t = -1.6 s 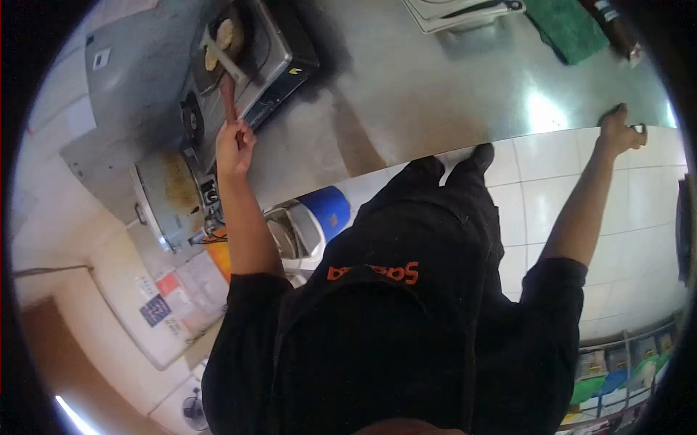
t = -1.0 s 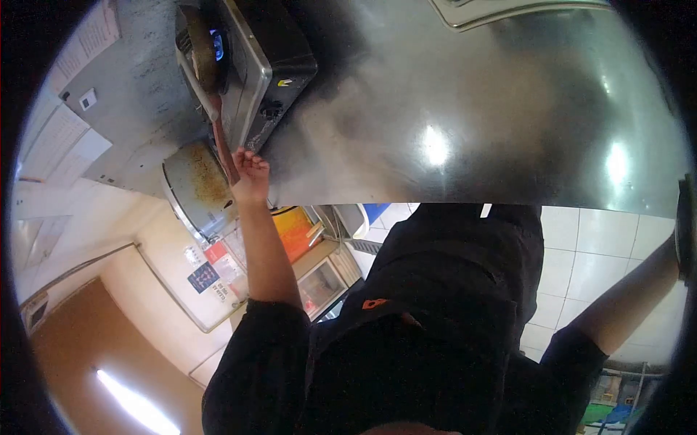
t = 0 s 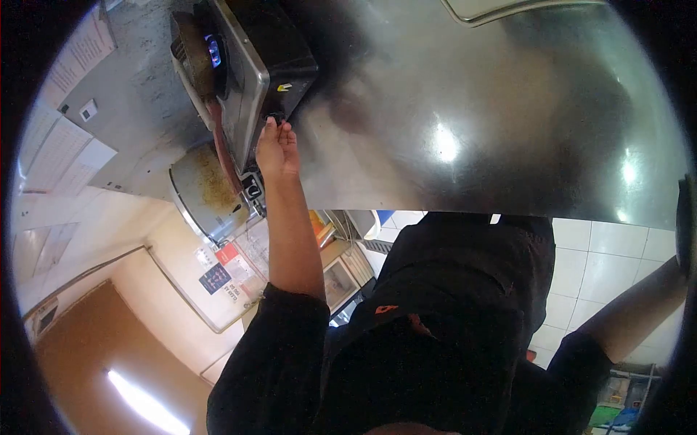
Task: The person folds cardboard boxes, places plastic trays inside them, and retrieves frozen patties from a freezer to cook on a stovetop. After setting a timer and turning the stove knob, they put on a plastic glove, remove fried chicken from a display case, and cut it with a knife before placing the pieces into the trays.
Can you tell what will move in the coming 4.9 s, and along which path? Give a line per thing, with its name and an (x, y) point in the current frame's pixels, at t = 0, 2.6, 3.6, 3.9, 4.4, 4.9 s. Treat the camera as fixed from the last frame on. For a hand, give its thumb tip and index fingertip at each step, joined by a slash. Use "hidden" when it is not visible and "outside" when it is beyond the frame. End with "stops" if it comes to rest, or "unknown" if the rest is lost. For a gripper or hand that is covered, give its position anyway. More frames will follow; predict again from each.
black stove knob: (274, 119) (251, 137) hidden hidden hidden hidden
left hand: (268, 117)/(270, 120) (347, 197)/(337, 185) unknown

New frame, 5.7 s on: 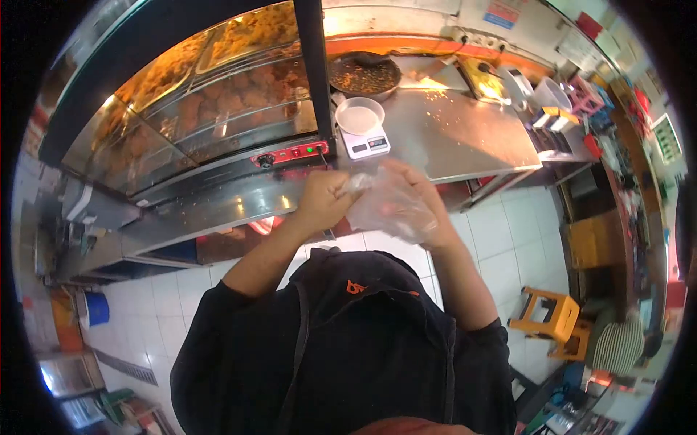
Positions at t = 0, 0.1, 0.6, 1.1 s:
left hand: (357, 185)/(342, 192) (346, 187)/(337, 191) (328, 237)/(328, 229) (129, 173)/(144, 156)
right hand: (392, 188)/(386, 166) (378, 191)/(374, 173) (318, 180)/(312, 174) (160, 210)/(157, 207)

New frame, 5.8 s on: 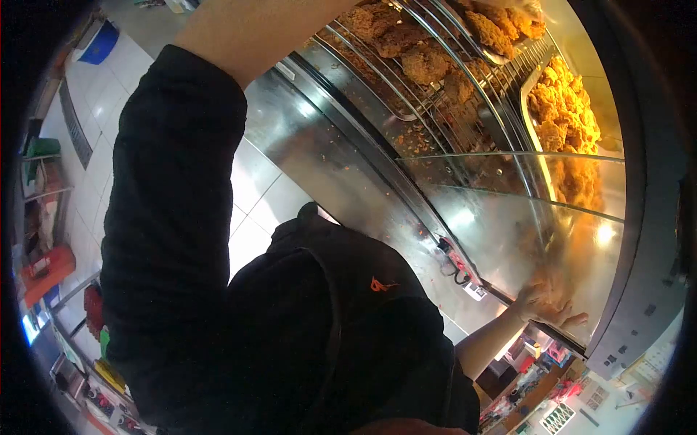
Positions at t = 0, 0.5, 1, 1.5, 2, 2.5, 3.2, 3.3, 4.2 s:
sliding glass door: hidden hidden (502, 207) (508, 198) (416, 39) (416, 39) hidden hidden hidden
fried chicken fillet: hidden hidden hidden (430, 35) (474, 375) (499, 368) (532, 247) (535, 245) (549, 258)
fried chicken fillet: hidden hidden hidden hidden (539, 391) (513, 363) (531, 252) (534, 253) (544, 256)

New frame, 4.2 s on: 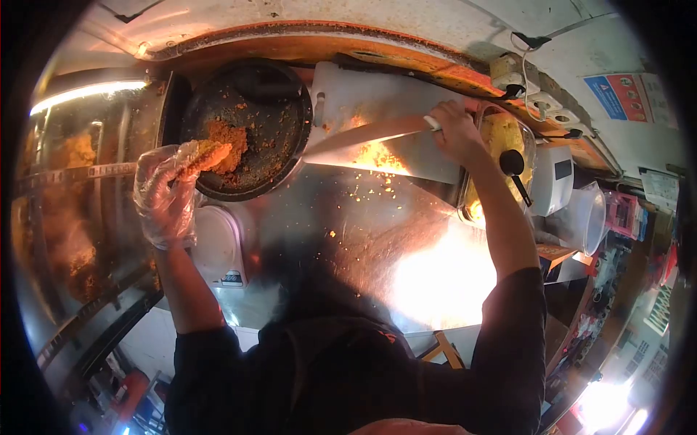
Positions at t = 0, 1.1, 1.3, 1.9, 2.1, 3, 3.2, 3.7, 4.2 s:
fried chicken fillet: (203, 159) (374, 126) (376, 135) (381, 132) (383, 135) (385, 136) (381, 130) (378, 135) (419, 136)
large kitchen knife: (370, 133) (424, 158) (427, 159) (384, 154) (395, 152) (385, 152) (375, 152) (349, 145) (405, 136)
left hand: (191, 170)/(186, 154) (361, 124)/(368, 117) (357, 132)/(365, 132) (381, 102)/(384, 79) (398, 96)/(405, 72) (397, 97)/(403, 71) (367, 108)/(376, 86) (299, 90)/(295, 65) (236, 159)/(211, 111)
right hand: (437, 129)/(433, 113) (423, 210)/(433, 204) (426, 210)/(434, 205) (393, 192)/(398, 185) (403, 201)/(407, 192) (393, 193)/(398, 188) (386, 189)/(389, 184) (363, 202)/(372, 197) (397, 190)/(404, 184)

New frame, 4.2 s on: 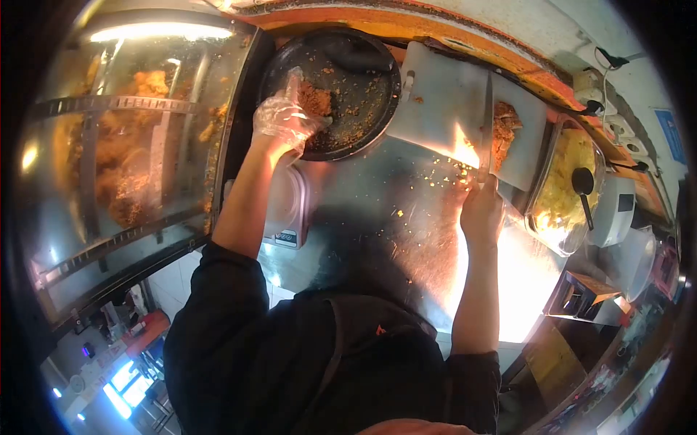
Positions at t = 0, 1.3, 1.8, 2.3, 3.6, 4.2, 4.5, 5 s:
fried chicken fillet: (311, 103) (458, 124) (456, 125) (454, 125) (446, 135) (508, 248) (581, 340) (591, 300)
large kitchen knife: (487, 130) (451, 139) (457, 139) (465, 139) (468, 226) (444, 124) stops
left hand: (316, 119)/(296, 69) (457, 93)/(462, 69) (468, 85)/(478, 64) (475, 83)/(489, 65) (429, 134)/(437, 118) (510, 240)/(517, 216) (590, 334)/(589, 323) (581, 305)/(596, 290)
right hand: (473, 182)/(480, 178) (454, 183)/(461, 183) (462, 175)/(469, 176) (475, 188)/(480, 183) (463, 279)/(480, 260) (499, 321)/(511, 309) (531, 368)/(538, 364) (490, 377)/(495, 374)

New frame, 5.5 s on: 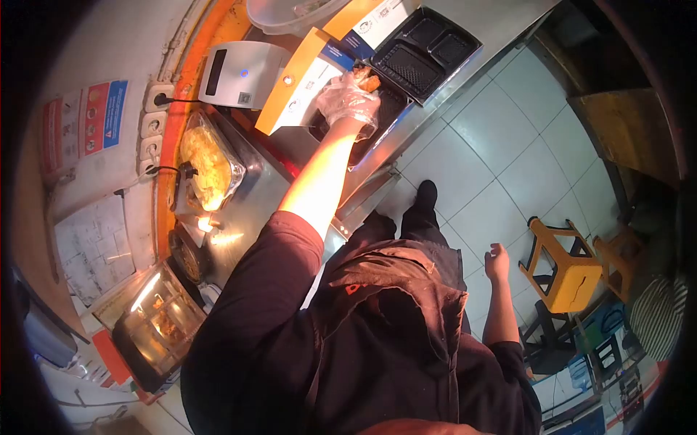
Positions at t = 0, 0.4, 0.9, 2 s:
fried chicken fillet: (367, 80) (360, 84) (367, 93) (344, 101)
left hand: (374, 93)/(349, 71) (362, 87)/(353, 80) (373, 90)/(357, 79) (318, 103)/(318, 96)
right hand: (489, 251)/(493, 244) (490, 252)/(495, 245) (491, 250)/(496, 244) (501, 243)/(506, 237)

